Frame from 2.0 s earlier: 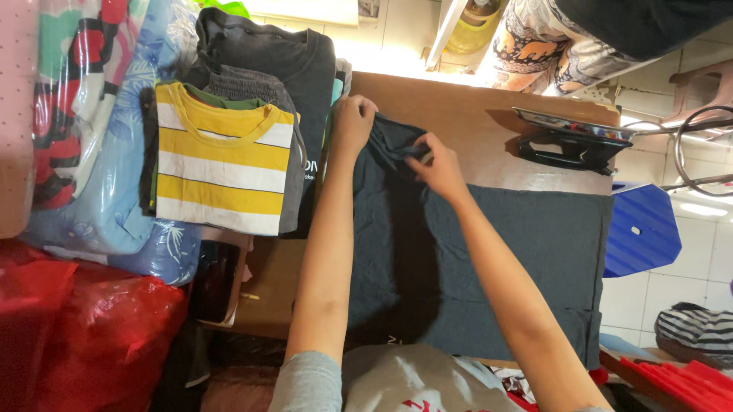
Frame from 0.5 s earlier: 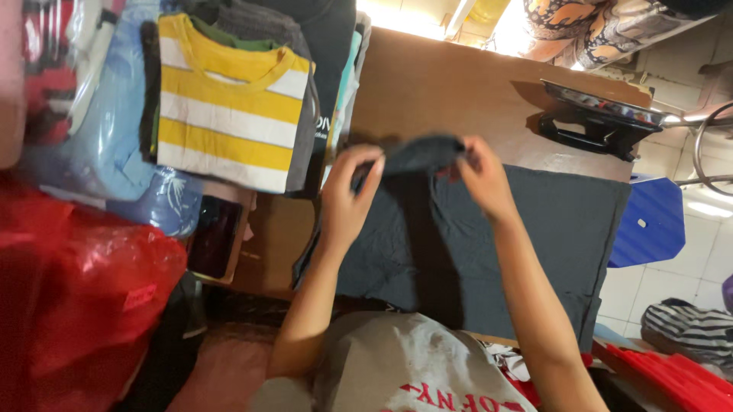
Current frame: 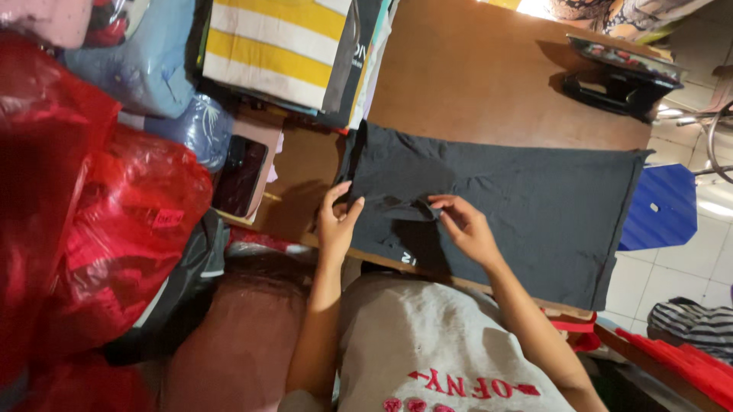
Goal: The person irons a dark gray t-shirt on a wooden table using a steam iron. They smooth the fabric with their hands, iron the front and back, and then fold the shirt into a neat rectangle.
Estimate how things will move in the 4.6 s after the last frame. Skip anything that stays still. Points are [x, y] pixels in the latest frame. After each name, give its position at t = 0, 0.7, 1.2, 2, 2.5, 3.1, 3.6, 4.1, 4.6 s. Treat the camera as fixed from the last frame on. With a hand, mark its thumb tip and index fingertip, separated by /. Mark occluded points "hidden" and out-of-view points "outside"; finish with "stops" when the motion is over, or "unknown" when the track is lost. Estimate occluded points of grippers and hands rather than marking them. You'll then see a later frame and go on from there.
dark gray t-shirt: [487, 212] [466, 222] [456, 220] [460, 239] [467, 239] [467, 239] [467, 239] [465, 238] [464, 227]
left hand: [361, 201]/[350, 185] [331, 211]/[311, 188] [357, 155]/[352, 128] [373, 200]/[364, 173] [375, 201]/[367, 174] [376, 200]/[368, 173] [377, 200]/[369, 174] [426, 220]/[430, 197] [439, 217]/[461, 194]
right hand: [441, 216]/[433, 209] [401, 251]/[392, 232] [388, 256]/[380, 238] [419, 243]/[432, 218] [420, 242]/[432, 217] [421, 241]/[434, 217] [424, 241]/[435, 217] [516, 229]/[527, 218] [586, 181]/[599, 165]

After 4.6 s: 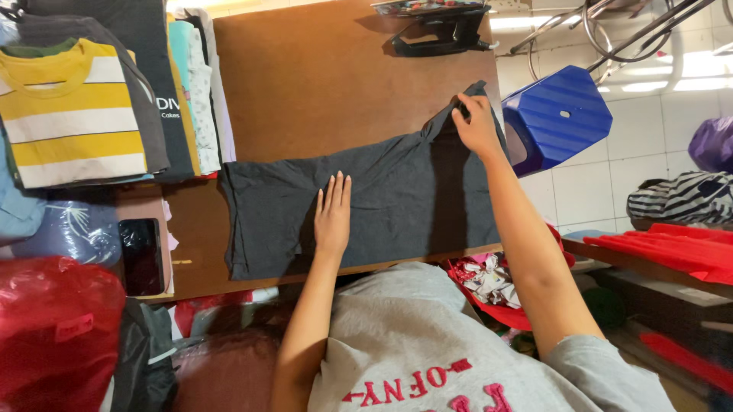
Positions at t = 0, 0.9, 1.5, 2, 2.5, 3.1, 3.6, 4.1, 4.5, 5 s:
dark gray t-shirt: [372, 204] [377, 202] [378, 207] [383, 200] [384, 190] [378, 191] [379, 191] [373, 194] [372, 203] [369, 200]
left hand: [338, 206]/[346, 176] [328, 220]/[349, 195] [334, 211]/[342, 195] [283, 211]/[249, 193] [242, 161]/[236, 167] [237, 183]/[210, 172] [250, 192]/[227, 172] [263, 258]/[248, 263] [246, 264]/[236, 263] [250, 268]/[239, 252]
right hand: [454, 111]/[458, 91] [503, 180]/[511, 169] [481, 166]/[492, 148] [450, 153]/[481, 126] [344, 179]/[344, 148] [342, 178]/[342, 148] [336, 189]/[329, 160] [323, 242]/[328, 226] [318, 231]/[323, 219] [317, 246]/[309, 239]

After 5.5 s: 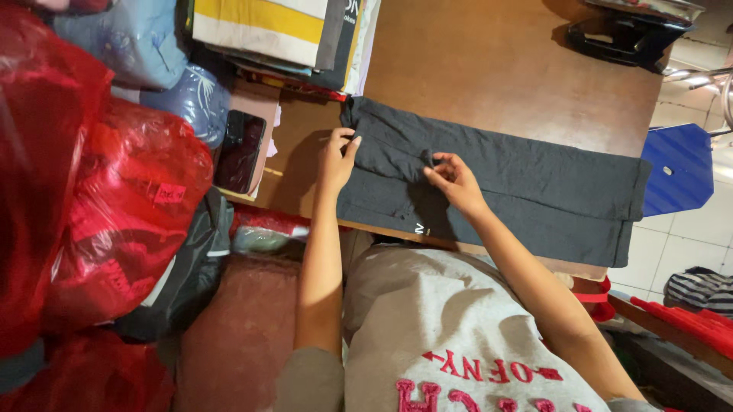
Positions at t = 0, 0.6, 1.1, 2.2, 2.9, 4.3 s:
dark gray t-shirt: [493, 189] [485, 190] [480, 195] [475, 207] stops
left hand: [359, 138]/[351, 131] [370, 147]/[361, 118] [355, 165]/[351, 134] [443, 196]/[440, 164] [510, 218]/[517, 188] [560, 147]/[561, 117]
right hand: [430, 171]/[433, 160] [430, 170]/[440, 139] [419, 183]/[427, 147] [606, 254]/[630, 254] [629, 245]/[646, 244] [601, 142]/[625, 115]

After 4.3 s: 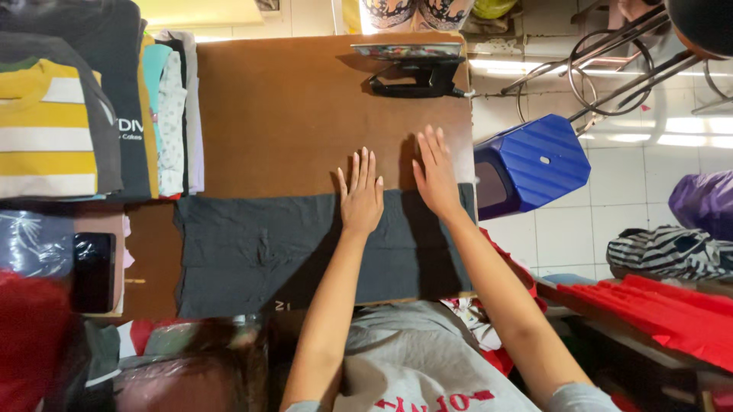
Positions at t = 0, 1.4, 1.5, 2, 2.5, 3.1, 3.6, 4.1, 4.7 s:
black clothes iron: [412, 69] [391, 255] [397, 249] [420, 231] [429, 224] [322, 238] [277, 211] [215, 200] [279, 199]
left hand: [381, 179]/[370, 152] [325, 240]/[318, 216] [325, 239]/[318, 215] [324, 238]/[306, 216] [326, 236]/[309, 212] [242, 230]/[224, 211] [232, 230]/[201, 216] [231, 228]/[193, 217] [235, 230]/[199, 216]
right hand: [415, 164]/[422, 135] [367, 267]/[395, 251] [371, 254]/[398, 242] [393, 220]/[422, 216] [412, 229]/[434, 211] [305, 243]/[329, 221] [261, 214]/[289, 196] [197, 204]/[229, 186] [261, 206]/[289, 187]

